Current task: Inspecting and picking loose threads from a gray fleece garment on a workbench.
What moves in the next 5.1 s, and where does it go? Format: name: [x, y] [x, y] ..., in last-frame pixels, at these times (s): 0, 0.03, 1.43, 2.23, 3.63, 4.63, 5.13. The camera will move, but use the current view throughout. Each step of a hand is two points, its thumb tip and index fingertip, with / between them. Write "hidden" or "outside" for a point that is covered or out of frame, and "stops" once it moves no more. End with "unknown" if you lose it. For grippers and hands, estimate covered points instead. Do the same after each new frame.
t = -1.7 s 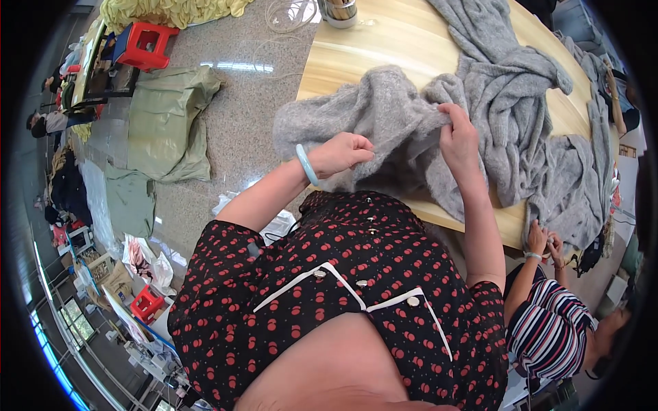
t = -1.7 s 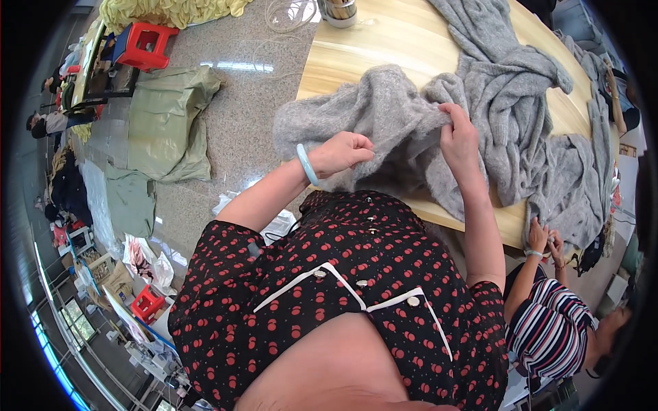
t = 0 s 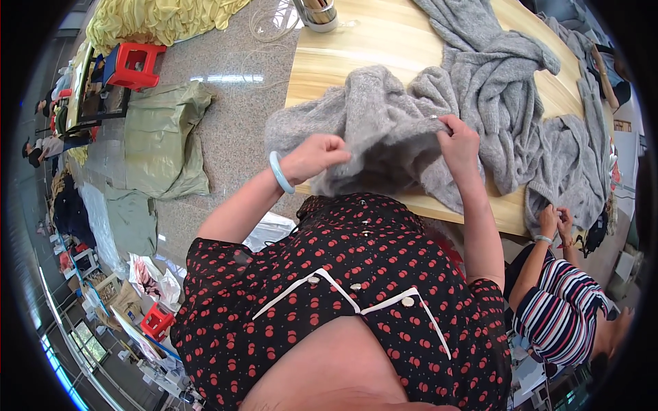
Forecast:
gray fleece cardigan: [375, 132] [375, 132] [374, 116] [370, 115] [369, 129] [388, 128] [402, 129]
left hand: [349, 159]/[348, 162] [348, 154]/[347, 157] [370, 133]/[374, 124] [358, 129]/[369, 121] [328, 107]/[343, 101] [345, 98]/[360, 97] [347, 114]/[352, 119]
right hand: [444, 129]/[442, 116] [445, 128]/[443, 116] [389, 130]/[383, 114] [386, 131]/[379, 121] [387, 112]/[386, 99] [420, 56]/[409, 53] [494, 58]/[479, 20]

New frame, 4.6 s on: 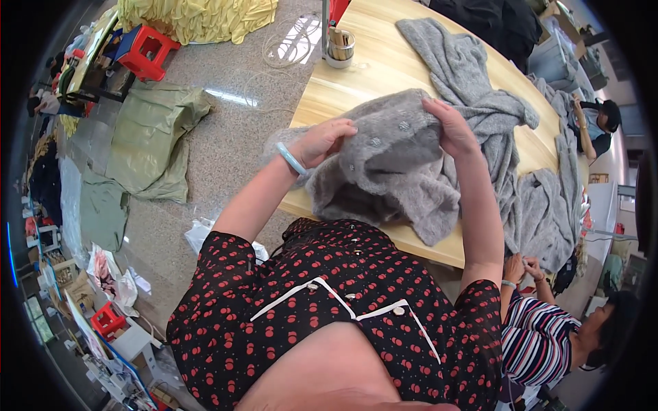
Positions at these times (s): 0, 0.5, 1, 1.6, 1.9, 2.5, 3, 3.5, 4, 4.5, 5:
gray fleece cardigan: [386, 159] [399, 159] [407, 179] [250, 238] [237, 243] [231, 154] hidden hidden hidden hidden hidden
gray fleece cardigan: [500, 139] [500, 139] [500, 139] [500, 139] [500, 139] [500, 139] [500, 139] [500, 139] [508, 127] [552, 155] [488, 161]
left hand: [354, 127]/[366, 129] [353, 141]/[355, 147] [382, 189]/[338, 136] [203, 250]/[173, 225] [175, 279]/[169, 267] [234, 70]/[234, 70] [252, 21]/[246, 30] [215, 170]/[218, 176] [284, 174]/[282, 177] [501, 106]/[491, 84] [366, 195]/[377, 198]
right hand: [423, 102]/[413, 99] [484, 108]/[477, 78] [533, 114]/[519, 55] [331, 256]/[301, 201] [399, 203]/[398, 191] [382, 248]/[388, 242] [377, 232]/[382, 225] [496, 138]/[506, 134] [527, 107]/[528, 104] [533, 62]/[519, 59] [481, 107]/[477, 106]

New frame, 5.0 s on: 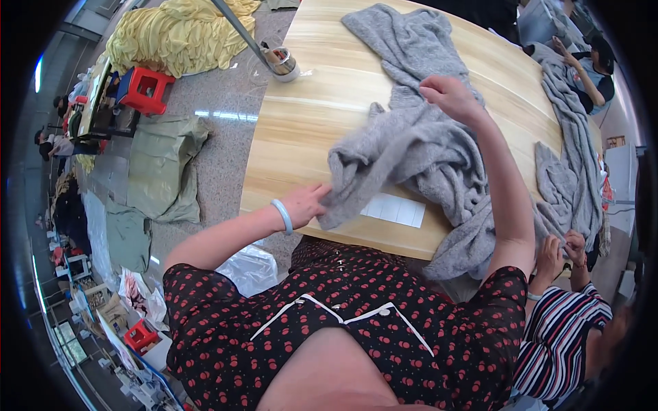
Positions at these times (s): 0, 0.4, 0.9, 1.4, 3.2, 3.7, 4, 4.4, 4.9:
gray fleece cardigan: [411, 154] [396, 158] [376, 124] [372, 173] [371, 131] [352, 182] [356, 178] [346, 184] [359, 182]
left hand: [313, 206]/[327, 207] [328, 188]/[315, 177] [263, 137]/[259, 134] [283, 189]/[278, 183] [255, 62]/[284, 52] [304, 214]/[299, 223] [322, 165]/[326, 170] [333, 166]/[337, 164] [342, 164]/[341, 167]
right hand: [421, 88]/[420, 89] [405, 121]/[398, 112] [417, 164]/[413, 142] [386, 183]/[386, 181] unknown

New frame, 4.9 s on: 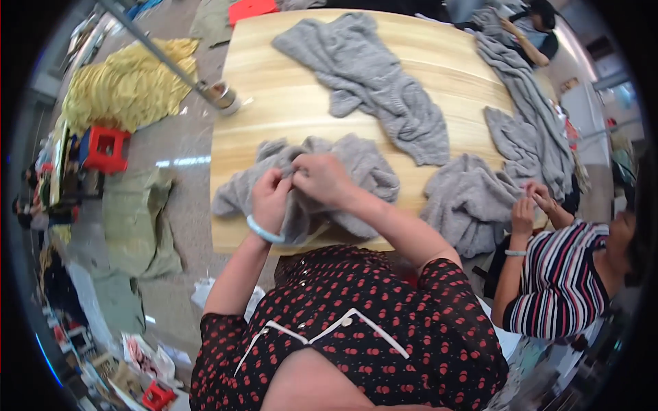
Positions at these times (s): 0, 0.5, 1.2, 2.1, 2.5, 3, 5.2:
gray fleece cardigan: [314, 190] [307, 190] [313, 182] [298, 190] [293, 194] [289, 194] [281, 193]
left hand: [290, 176]/[290, 179] [291, 188]/[292, 189] [250, 175]/[255, 175] [291, 167]/[292, 161] [280, 186]/[280, 176] [270, 188]/[275, 173] [263, 181]/[263, 173]
right hand: [297, 173]/[297, 168] [336, 179]/[326, 166] [410, 124]/[402, 111] [309, 166]/[301, 158] [299, 173]/[292, 164] [293, 175]/[280, 172] [282, 168]/[271, 160]

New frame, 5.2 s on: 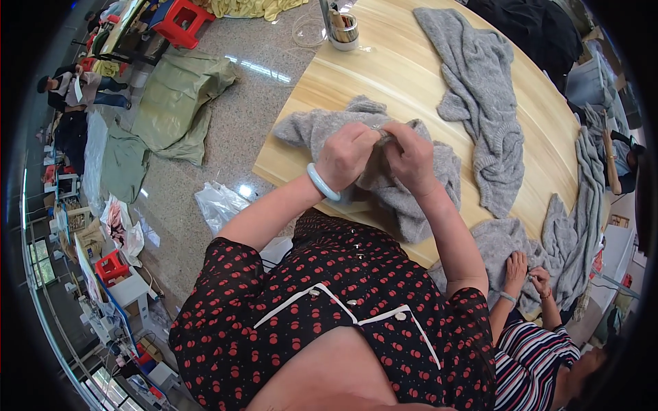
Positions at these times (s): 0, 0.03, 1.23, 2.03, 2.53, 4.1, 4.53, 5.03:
left hand: [371, 142]/[378, 136] [372, 143]/[379, 136] [373, 148]/[377, 138] [365, 162]/[366, 163] [373, 144]/[385, 140] [378, 161]/[381, 151] [372, 154]/[380, 146] [369, 151]/[375, 147]
right hand: [392, 141]/[389, 127] [392, 142]/[388, 129] [406, 144]/[404, 131] [432, 143]/[430, 128] [453, 157]/[450, 147] [399, 163]/[392, 147] [403, 159]/[385, 139] [396, 156]/[387, 147]

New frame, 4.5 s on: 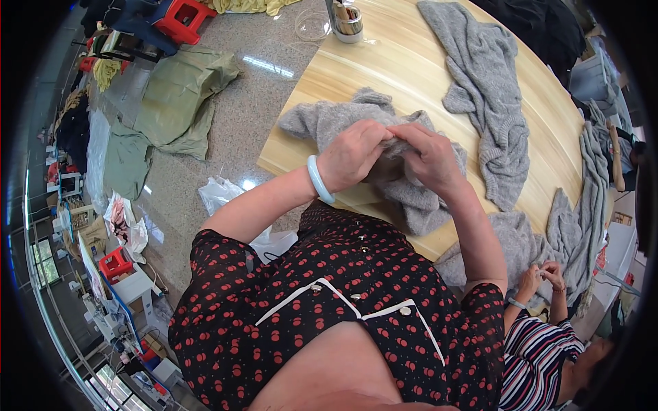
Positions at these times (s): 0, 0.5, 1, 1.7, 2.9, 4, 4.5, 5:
left hand: [380, 144]/[388, 136] [378, 141]/[383, 137] [377, 140]/[383, 134] [379, 134]/[389, 125] [362, 179]/[372, 164] [369, 143]/[376, 141] [376, 136]/[384, 130] [385, 134]/[372, 134]
right hand: [412, 149]/[393, 128] [404, 146]/[396, 136] [400, 146]/[397, 134] [407, 146]/[402, 129] [380, 142]/[376, 150] [390, 159]/[393, 159] [395, 149]/[395, 149] [427, 131]/[424, 122]

